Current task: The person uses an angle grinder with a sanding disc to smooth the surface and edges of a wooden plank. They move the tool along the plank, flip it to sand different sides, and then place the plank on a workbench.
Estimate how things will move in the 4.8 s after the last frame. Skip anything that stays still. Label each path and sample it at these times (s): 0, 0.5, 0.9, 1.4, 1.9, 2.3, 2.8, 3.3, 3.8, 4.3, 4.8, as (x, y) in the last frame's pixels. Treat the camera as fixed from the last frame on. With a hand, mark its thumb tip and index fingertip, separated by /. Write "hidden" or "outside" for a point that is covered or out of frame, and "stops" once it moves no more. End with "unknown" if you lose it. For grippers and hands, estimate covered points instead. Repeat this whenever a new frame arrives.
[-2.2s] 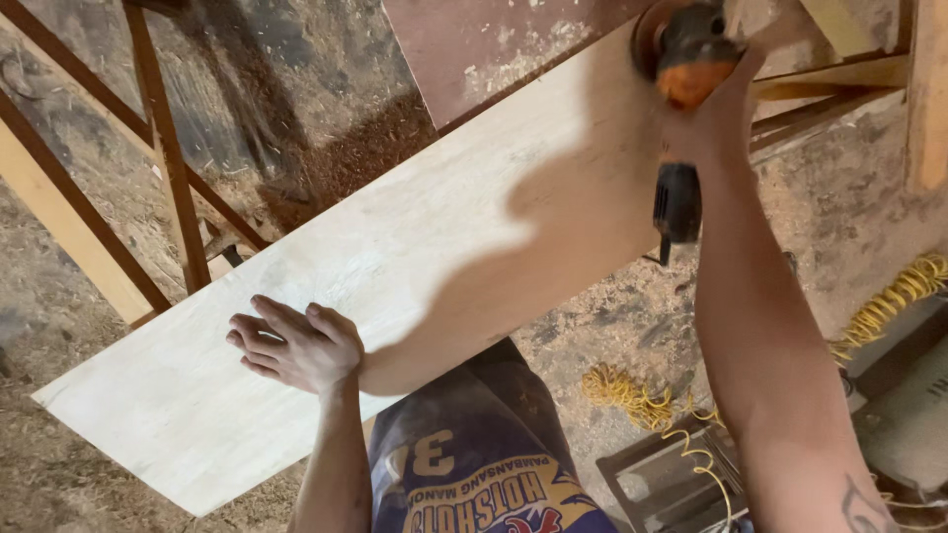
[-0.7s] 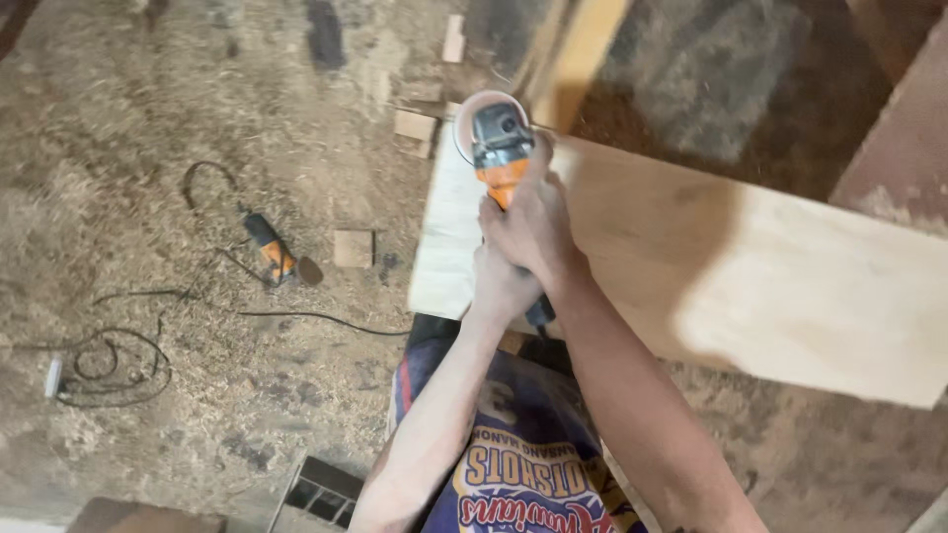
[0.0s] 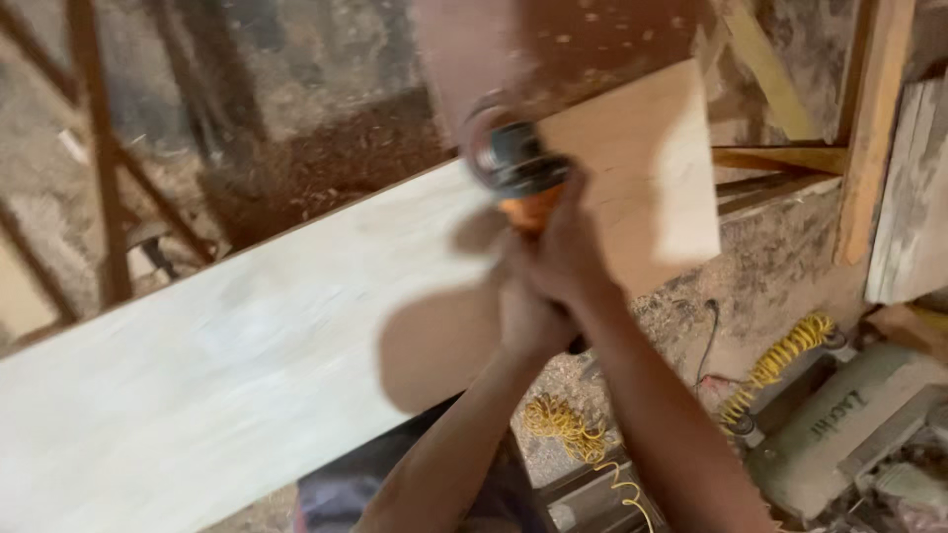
orange and black angle grinder: (536, 212) (707, 157) (527, 273) (250, 435) outside (364, 485) (664, 344) (695, 299) (373, 468) outside (420, 485)
left hand: (597, 308)/(573, 275) (703, 244)/(652, 174) (549, 346)/(509, 291) (304, 515)/(255, 449) outside outside/(402, 500) (668, 421)/(653, 388) (693, 377)/(654, 311) (437, 507)/(423, 481) outside (476, 530)/(460, 495)
right hand: (516, 234)/(568, 168) (677, 168)/(768, 123) (506, 282)/(568, 225) (214, 468)/(240, 398) outside/(128, 528) (339, 511)/(369, 442) (640, 352)/(713, 320) (667, 308)/(729, 278) (350, 503)/(370, 431) outside (401, 518)/(437, 450)

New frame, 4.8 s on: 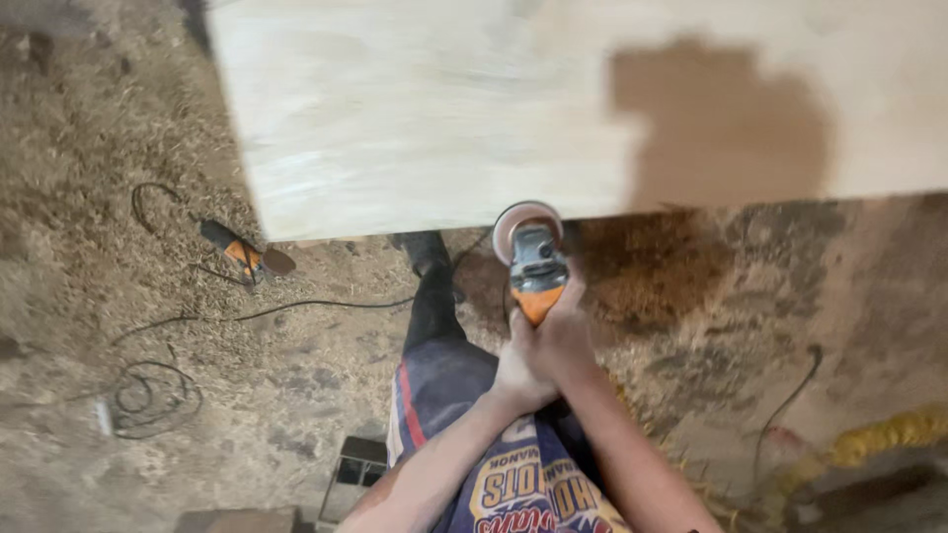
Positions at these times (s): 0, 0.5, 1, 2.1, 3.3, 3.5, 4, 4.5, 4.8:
orange and black angle grinder: (538, 301) (851, 256) (919, 336) (710, 397) (777, 338) (771, 339) (784, 330) (821, 331) (861, 320)
wide pale wooden plank: (570, 96) (570, 96) (570, 96) (564, 84) outside outside outside outside outside
left hand: (573, 368)/(562, 337) (825, 330)/(822, 281) (671, 253)/(642, 235) (523, 162)/(528, 172) outside outside outside outside outside
right hand: (518, 313)/(577, 261) (824, 254)/(915, 226) (912, 315)/(942, 314) (722, 388)/(733, 386) (770, 325)/(817, 327) (768, 323)/(810, 330) (789, 312)/(818, 316) (817, 314)/(853, 343) (866, 306)/(897, 338)

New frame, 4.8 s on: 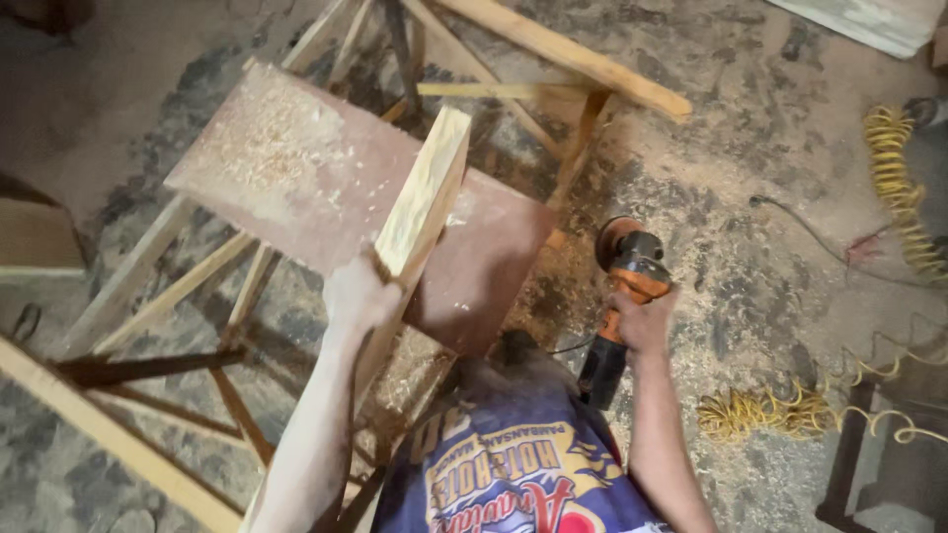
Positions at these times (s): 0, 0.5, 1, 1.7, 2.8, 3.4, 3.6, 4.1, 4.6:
orange and black angle grinder: (627, 299) (634, 309) (626, 337) (644, 350) (646, 378) outside outside outside outside
wide pale wooden plank: (367, 303) (434, 345) (380, 424) (437, 419) (415, 460) outside outside outside outside
left hand: (391, 287)/(379, 273) (468, 336)/(439, 311) (359, 506)/(305, 469) outside outside outside outside outside outside
right hand: (613, 298)/(654, 277) (624, 301)/(657, 288) (615, 335)/(624, 312) (630, 337)/(631, 322) (631, 363)/(632, 342) outside outside outside outside

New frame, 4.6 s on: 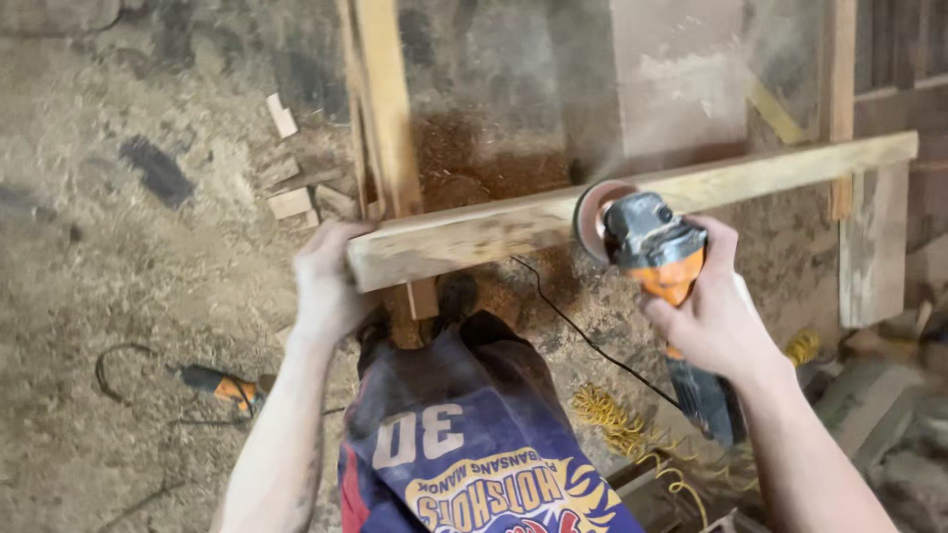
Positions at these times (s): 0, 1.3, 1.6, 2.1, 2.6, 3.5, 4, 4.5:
orange and black angle grinder: (671, 286) (632, 291) (519, 312) (442, 346) (633, 301) (449, 321) (645, 294) (756, 259)
wide pale wooden plank: (674, 192) (662, 200) (630, 217) (628, 211) (676, 210) (637, 212) (662, 208) (705, 194)
left hand: (392, 270)/(372, 229) (404, 266)/(370, 228) (389, 266)/(374, 226) (385, 257)/(377, 223) (386, 269)/(380, 223) (381, 269)/(373, 222) (404, 283)/(381, 231) (457, 259)/(407, 226)
right hand: (650, 301)/(696, 223) (604, 301)/(667, 230) (498, 325)/(544, 243) (428, 365)/(462, 269) (617, 314)/(662, 237) (435, 340)/(459, 241) (622, 306)/(669, 229) (731, 256)/(803, 224)

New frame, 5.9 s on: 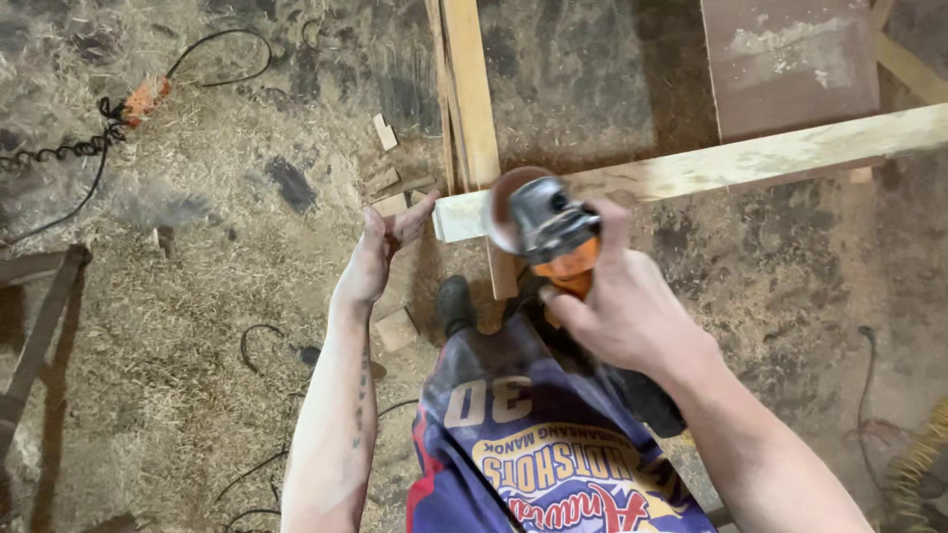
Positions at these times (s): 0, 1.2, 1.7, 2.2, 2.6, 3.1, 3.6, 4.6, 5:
orange and black angle grinder: (570, 272) (909, 223) (903, 187) (724, 211) (872, 207) outside outside (912, 198) outside
wide pale wooden plank: (726, 164) (773, 155) (752, 161) (733, 158) (732, 164) (767, 153) (761, 159) (743, 170) (712, 180)
left hand: (364, 211)/(428, 200) (594, 201)/(534, 192) (568, 168)/(541, 179) (561, 160)/(549, 134) (574, 171)/(552, 173) (631, 158)/(594, 168) (616, 153)/(584, 179) (618, 180)/(563, 192) (578, 177)/(531, 188)
right hand: (554, 291)/(585, 205) (879, 223)/outside (876, 192)/outside (702, 228)/(773, 158) (841, 220)/(929, 166) outside outside (894, 211)/outside outside

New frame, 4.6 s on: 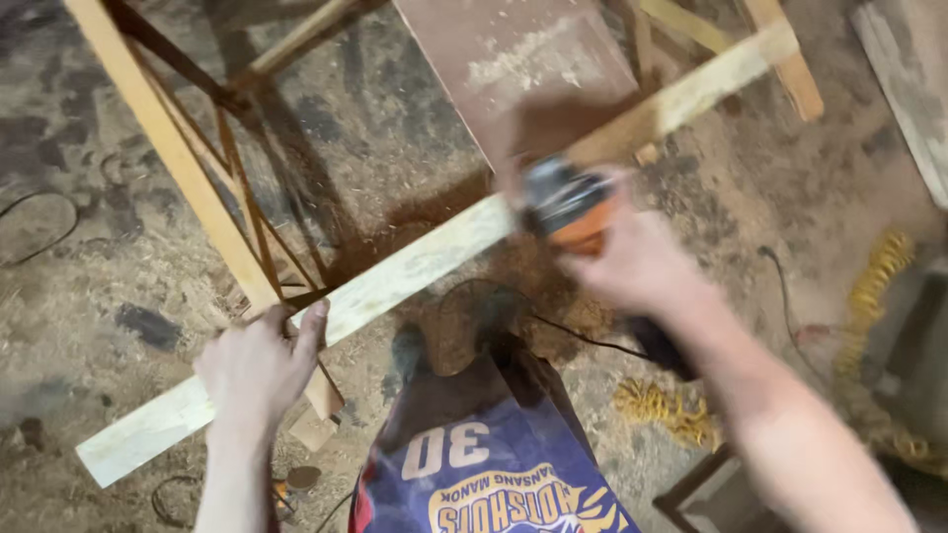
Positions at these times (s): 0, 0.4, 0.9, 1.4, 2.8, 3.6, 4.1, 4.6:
orange and black angle grinder: (591, 237) (768, 124) (862, 78) (676, 158) (799, 94) (783, 108) (849, 69) (765, 134)
wide pale wooden plank: (467, 234) (477, 229) (481, 227) (473, 231) (471, 229) (555, 170) (557, 173) (559, 165)
left hand: (318, 308)/(288, 326) (294, 308)/(267, 325) (249, 333)/(240, 361) (276, 324)/(254, 354) (299, 299)/(286, 320) (541, 153)/(516, 176) stops
right hand: (577, 257)/(606, 172) (737, 138)/(799, 63) (830, 81)/(907, 12) (663, 178)/(702, 96) (768, 103)/(842, 34) (773, 129)/(812, 69) (818, 80)/(894, 11) (752, 141)/(784, 67)

